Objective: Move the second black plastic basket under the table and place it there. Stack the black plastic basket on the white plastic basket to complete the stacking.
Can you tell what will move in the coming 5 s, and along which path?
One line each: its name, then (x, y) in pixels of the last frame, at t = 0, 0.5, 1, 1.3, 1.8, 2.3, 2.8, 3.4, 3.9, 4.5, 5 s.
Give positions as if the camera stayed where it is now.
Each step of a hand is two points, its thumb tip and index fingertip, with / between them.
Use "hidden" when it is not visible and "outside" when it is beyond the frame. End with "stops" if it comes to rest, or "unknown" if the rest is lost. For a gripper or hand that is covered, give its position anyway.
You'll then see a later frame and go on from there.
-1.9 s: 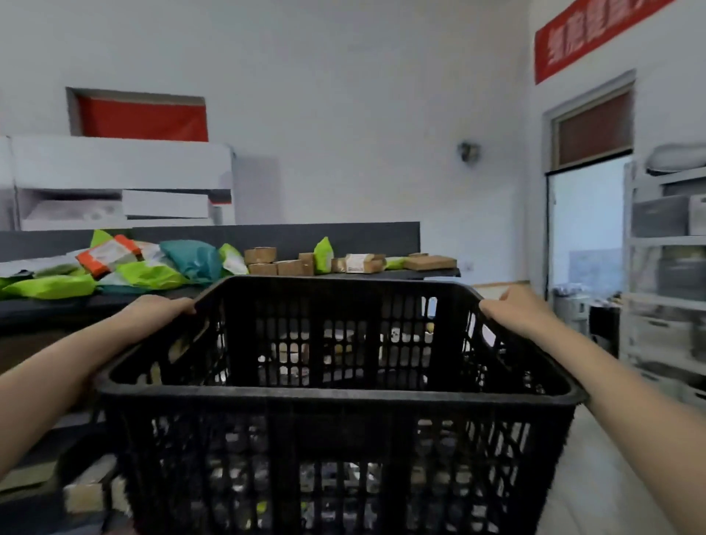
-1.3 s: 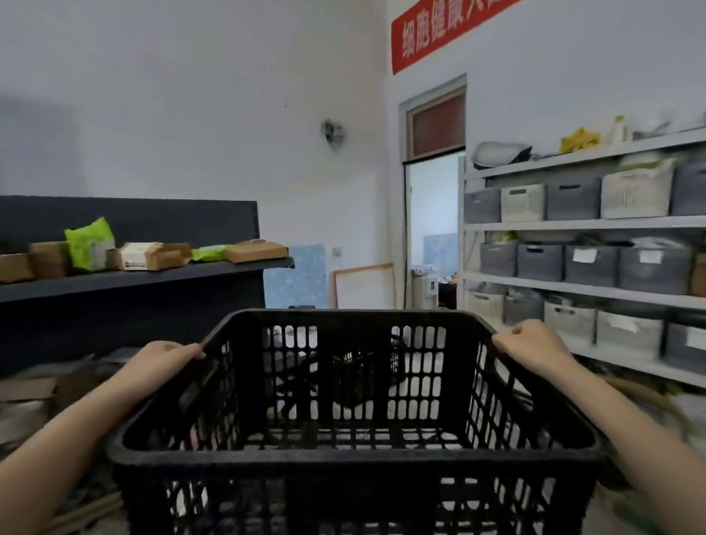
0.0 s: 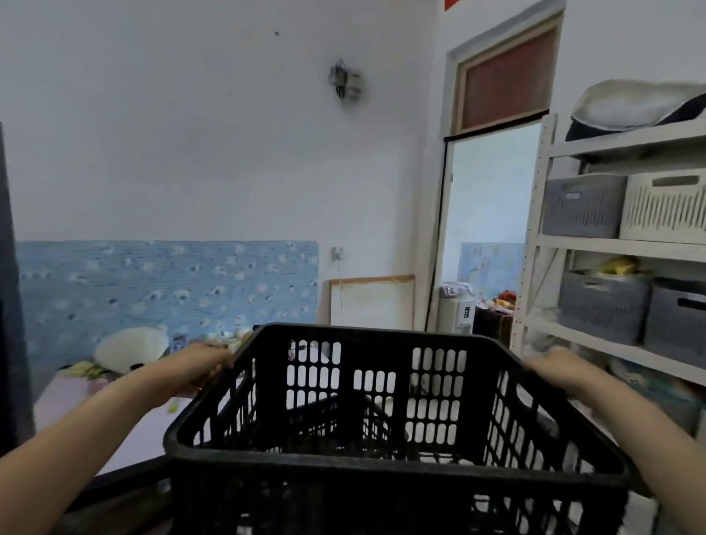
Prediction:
black plastic basket: (386, 447) (336, 386) (325, 381) (326, 386) (334, 390) (334, 393) (334, 390) (334, 394) (328, 399) (336, 395) (331, 398)
left hand: (238, 369)/(228, 369) (250, 358)/(246, 363) (256, 370)/(254, 375) (253, 375)/(255, 374) (253, 380)/(257, 379) (258, 371)/(254, 384) (258, 412)/(261, 430) (277, 441)/(285, 445) (297, 467)/(295, 461) (279, 485)/(276, 475) (276, 487)/(275, 483)
right hand: (522, 365)/(537, 378) (417, 344)/(418, 341) (381, 337)/(383, 340) (379, 336)/(382, 340) (379, 336)/(383, 339) (379, 336)/(381, 341) (412, 352)/(401, 362) (402, 402)/(406, 394) (394, 427)/(401, 420) (399, 430)/(403, 426) (395, 434)/(401, 435)

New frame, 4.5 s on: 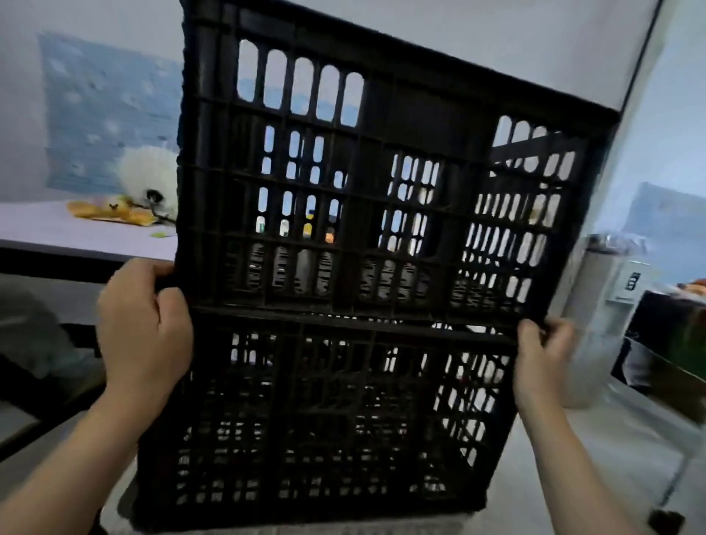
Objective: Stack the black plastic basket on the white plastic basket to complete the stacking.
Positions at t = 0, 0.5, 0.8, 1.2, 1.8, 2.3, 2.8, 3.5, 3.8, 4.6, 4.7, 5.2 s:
black plastic basket: (381, 188) (368, 182) (373, 185) (378, 188) (380, 189) (380, 187) (384, 185) (369, 221) stops
black plastic basket: (325, 419) (325, 419) (325, 419) (325, 419) (325, 419) (325, 419) (325, 419) (339, 408) stops
left hand: (167, 286)/(178, 274) (156, 287)/(156, 275) (159, 285)/(157, 273) (164, 274)/(148, 283) (187, 265)/(169, 271) (159, 257)/(147, 267) (167, 281)/(150, 270) (147, 461)/(154, 447) (149, 461)/(124, 446) (130, 463)/(125, 445) (129, 462)/(128, 442) (125, 463)/(133, 440)
right hand: (528, 318)/(540, 315) (517, 317)/(531, 326) (513, 321)/(528, 325) (521, 306)/(541, 318) (518, 290)/(531, 305) (520, 294)/(537, 301) (525, 326)/(540, 315) (476, 460)/(475, 458) (476, 454)/(474, 466) (471, 458)/(471, 474) stops

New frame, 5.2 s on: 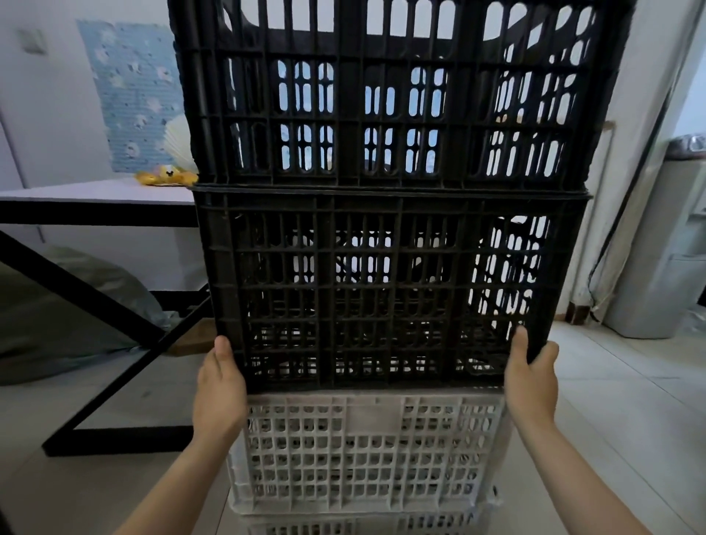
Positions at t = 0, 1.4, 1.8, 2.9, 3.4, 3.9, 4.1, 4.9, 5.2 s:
black plastic basket: (386, 292) (382, 290) (382, 290) (391, 287) (395, 291) (388, 291) (386, 291) (374, 292) (365, 286)
left hand: (218, 335)/(220, 333) (213, 345)/(219, 367) (213, 344)/(218, 368) (200, 374)/(214, 361) (203, 370)/(223, 363) (203, 378)/(217, 363) (202, 376)/(227, 371) (198, 372)/(209, 361) (196, 374)/(212, 358)
right hand: (521, 330)/(522, 350) (518, 333)/(521, 351) (519, 334)/(520, 351) (520, 333)/(517, 336) (523, 337)/(515, 360) (525, 333)/(519, 357) (512, 340)/(510, 362) (503, 330)/(495, 353) (496, 333)/(498, 350)

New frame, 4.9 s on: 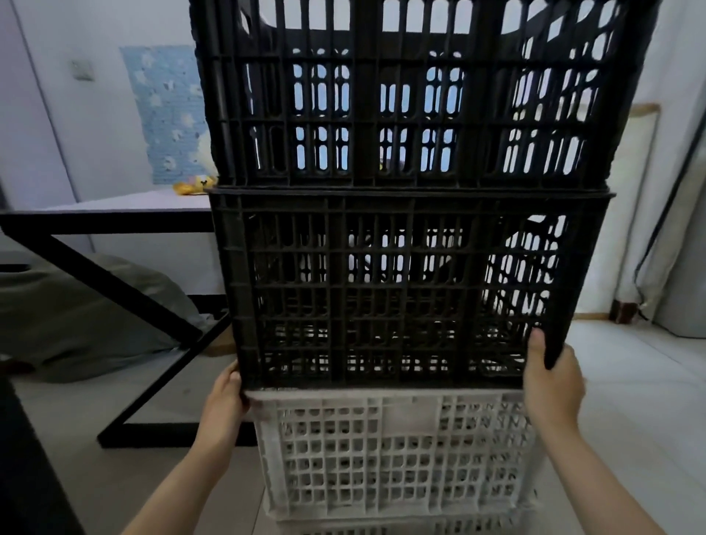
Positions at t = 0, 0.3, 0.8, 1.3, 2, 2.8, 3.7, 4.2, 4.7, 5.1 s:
white plastic basket: (397, 454) (397, 454) (397, 454) (397, 454) (397, 454) (403, 448) (405, 450) (405, 452) (423, 454) (418, 455)
left hand: (236, 368)/(245, 358) (234, 370)/(248, 356) (246, 375)/(253, 360) (240, 372)/(249, 358) (264, 382)/(252, 361) (293, 472)/(285, 485) (309, 496)/(283, 505) (322, 530)/(289, 500) (319, 517)/(300, 504) (312, 507)/(300, 499)
right hand: (542, 326)/(534, 351) (534, 329)/(536, 348) (555, 327)/(554, 346) (547, 328)/(547, 346) (547, 344)/(547, 360) (526, 423)/(529, 428) (516, 476)/(525, 495) (514, 474)/(526, 490) (525, 471)/(524, 500) (527, 474)/(543, 487)

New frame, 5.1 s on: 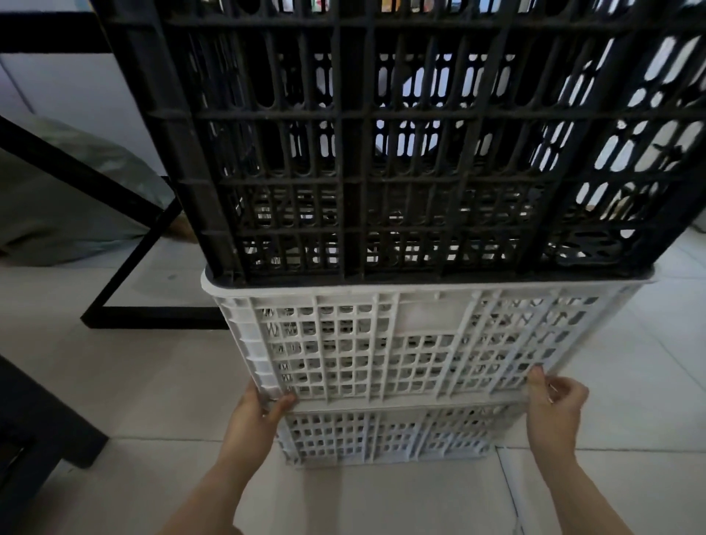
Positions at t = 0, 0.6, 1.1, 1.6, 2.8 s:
left hand: (292, 393)/(280, 385) (277, 379)/(268, 390) (283, 360)/(267, 372) (288, 370)/(263, 360) (288, 363)/(267, 362)
right hand: (536, 367)/(550, 379) (531, 374)/(535, 399) (532, 373)/(539, 383) (527, 366)/(533, 375) (533, 373)/(532, 371)

